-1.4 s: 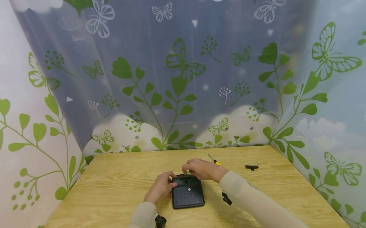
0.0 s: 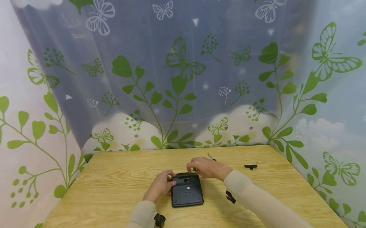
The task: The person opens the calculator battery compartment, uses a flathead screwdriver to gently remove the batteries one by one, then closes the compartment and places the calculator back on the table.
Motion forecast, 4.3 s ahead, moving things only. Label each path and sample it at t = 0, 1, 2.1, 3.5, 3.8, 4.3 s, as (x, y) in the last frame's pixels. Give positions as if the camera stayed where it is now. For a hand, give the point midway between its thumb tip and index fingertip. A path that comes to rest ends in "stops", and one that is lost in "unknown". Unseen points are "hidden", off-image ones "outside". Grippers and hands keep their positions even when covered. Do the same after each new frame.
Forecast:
green battery: (193, 172) (197, 171) (203, 171) (210, 171) stops
right hand: (192, 170) (196, 169) (201, 169) (207, 169) stops

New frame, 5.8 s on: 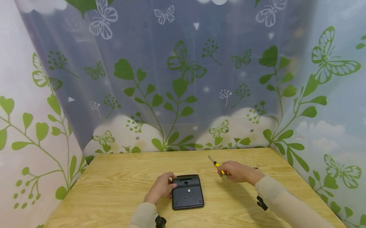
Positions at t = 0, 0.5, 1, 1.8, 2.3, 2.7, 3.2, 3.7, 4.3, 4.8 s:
green battery: (224, 176) (225, 176) (227, 175) (231, 177) (236, 178) (238, 178) (240, 179) (243, 180) (247, 182) (249, 182)
right hand: (221, 172) (221, 172) (224, 172) (227, 173) (232, 175) (234, 175) (236, 176) (239, 177) (242, 178) (244, 179)

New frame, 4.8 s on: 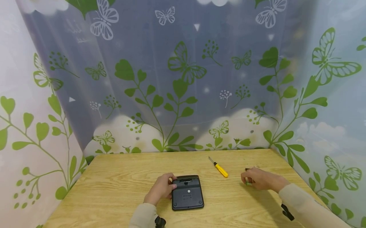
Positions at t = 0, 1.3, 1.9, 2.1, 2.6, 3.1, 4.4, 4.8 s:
green battery: (249, 184) (253, 184) (255, 185) (256, 185) (257, 185) (259, 185) stops
right hand: (244, 180) (249, 181) (252, 180) (252, 180) (254, 180) (255, 180) stops

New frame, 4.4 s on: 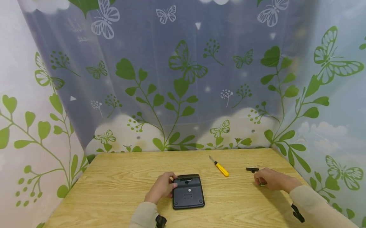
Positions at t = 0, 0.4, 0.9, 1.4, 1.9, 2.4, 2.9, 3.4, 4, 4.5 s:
right hand: (258, 179) (259, 180) (258, 181) (257, 181) (254, 180) (252, 177) (250, 176) (251, 172) (250, 168) (248, 168)

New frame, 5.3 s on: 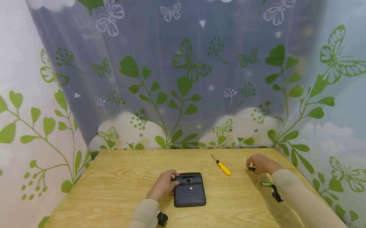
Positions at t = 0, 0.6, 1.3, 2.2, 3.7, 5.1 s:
black battery compartment cover: (253, 169) (252, 169) (253, 169) (254, 171) (248, 169) (240, 170)
right hand: (249, 167) (250, 166) (250, 166) (251, 168) (245, 168) (238, 169)

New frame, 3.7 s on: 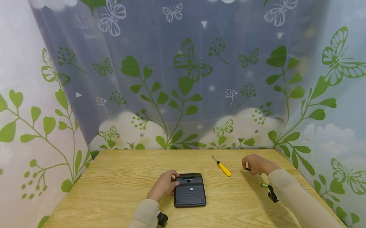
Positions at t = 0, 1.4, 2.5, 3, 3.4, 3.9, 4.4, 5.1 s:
black battery compartment cover: (248, 169) (240, 170) (236, 171) (233, 170) (231, 169) (229, 169) (225, 170) (222, 171)
right hand: (246, 168) (238, 169) (234, 170) (230, 169) (229, 168) (227, 169) (222, 169) (219, 170)

